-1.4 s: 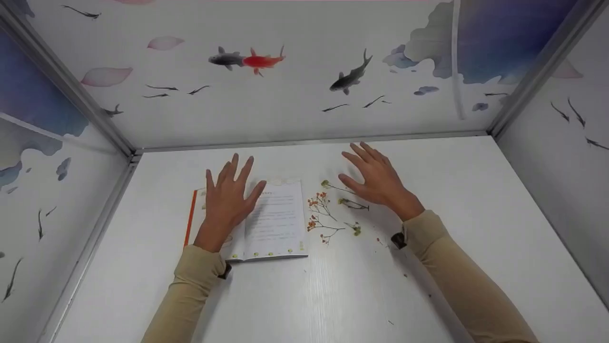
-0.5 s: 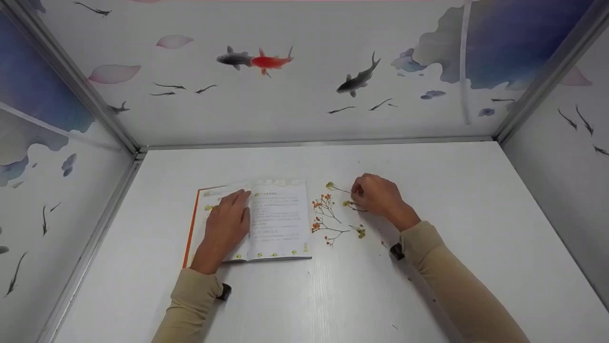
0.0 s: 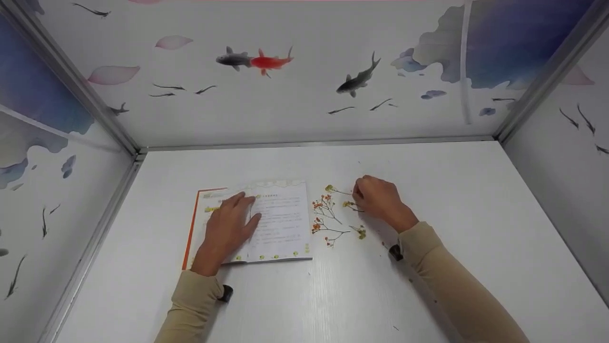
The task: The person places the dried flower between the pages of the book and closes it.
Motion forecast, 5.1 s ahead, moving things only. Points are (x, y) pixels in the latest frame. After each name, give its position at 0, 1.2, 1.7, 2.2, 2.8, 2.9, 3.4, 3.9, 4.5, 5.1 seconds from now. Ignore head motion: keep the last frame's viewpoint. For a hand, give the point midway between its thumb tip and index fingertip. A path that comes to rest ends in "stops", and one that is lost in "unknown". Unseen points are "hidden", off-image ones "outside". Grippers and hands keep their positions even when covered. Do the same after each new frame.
single-stem yellow dried flower: (340, 191) (328, 186) (299, 197) (280, 201) (268, 211) stops
left hand: (262, 207) (264, 209) (267, 211) (267, 211) (267, 211) (267, 211) (266, 211) (266, 211) (273, 213) (311, 234)
right hand: (361, 196) (350, 192) (324, 199) (304, 203) (291, 206) (290, 207) (293, 202) (305, 196) stops

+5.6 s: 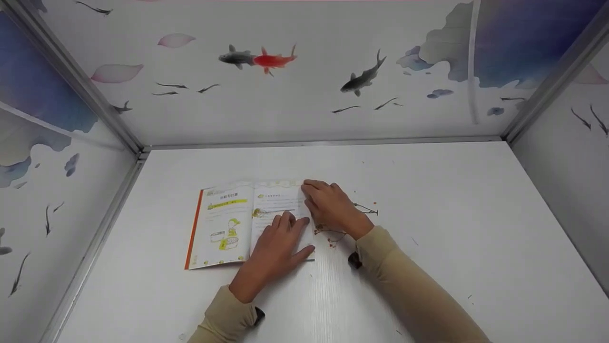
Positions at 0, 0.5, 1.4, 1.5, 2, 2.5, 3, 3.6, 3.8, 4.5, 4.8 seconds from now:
left hand: (315, 233) (313, 228) (305, 224) (306, 226) (290, 217) (265, 209) (233, 214) (213, 225) (211, 229) (216, 234) (218, 235)

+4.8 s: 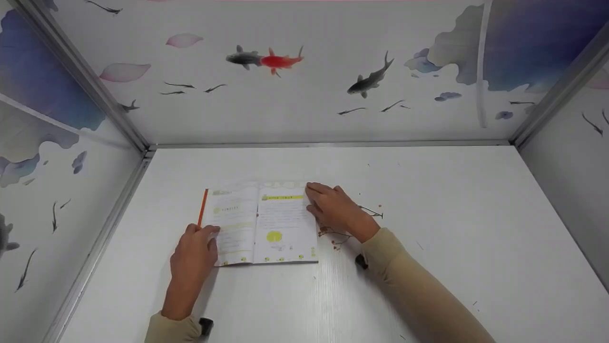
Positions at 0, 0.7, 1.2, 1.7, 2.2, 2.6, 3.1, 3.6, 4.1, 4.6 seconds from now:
orange dried flower sprig: hidden hidden hidden hidden (332, 208) (332, 208) (332, 210) (332, 212) (323, 204) (302, 204)
left hand: (222, 235) (251, 214) (268, 217) stops
right hand: (311, 199) (311, 199) (311, 199) (314, 197) (340, 198) (348, 220) (357, 219) (360, 216) (351, 210) (328, 211)

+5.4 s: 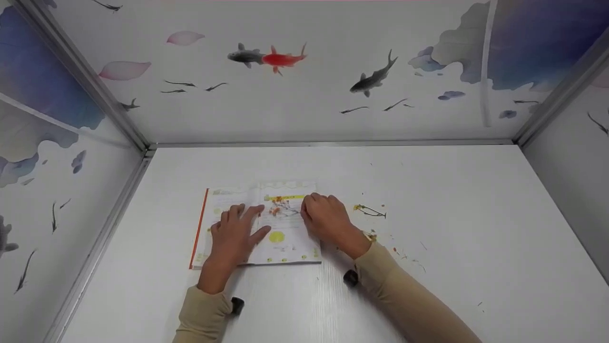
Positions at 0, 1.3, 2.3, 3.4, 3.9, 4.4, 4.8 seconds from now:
left hand: (272, 218) (271, 218) (322, 242) (321, 233) (314, 230) (307, 229) (277, 218)
right hand: (309, 211) (314, 199) (314, 199) (318, 194) (321, 192) (311, 200) (311, 200)

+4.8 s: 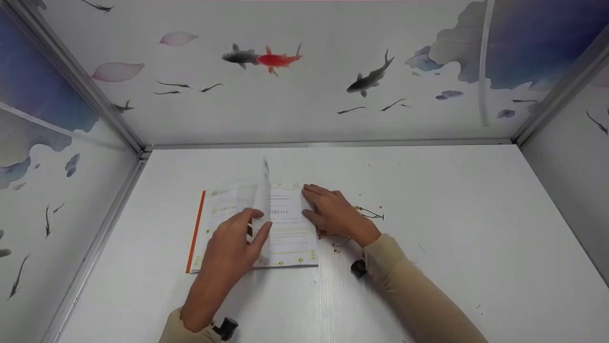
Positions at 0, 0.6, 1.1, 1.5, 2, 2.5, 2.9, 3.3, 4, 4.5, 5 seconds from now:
left hand: (273, 221) (232, 220) (220, 227) (215, 235) (219, 232) (258, 217) (270, 219) stops
right hand: (308, 202) (308, 202) (307, 202) (307, 202) (308, 202) (307, 202) (308, 202) (310, 202) (338, 207) (365, 215) (389, 219)

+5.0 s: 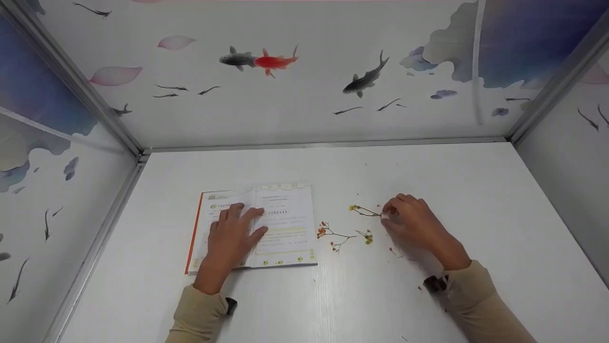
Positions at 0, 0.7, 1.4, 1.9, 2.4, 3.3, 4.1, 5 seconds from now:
forked-stem yellow dried flower: (365, 211) (363, 211) (361, 213) (350, 209) (327, 209) (288, 209) (283, 211) (283, 211)
right hand: (387, 217) (383, 215) (384, 214) (375, 211) (351, 210) (312, 209) (308, 204) (311, 199)

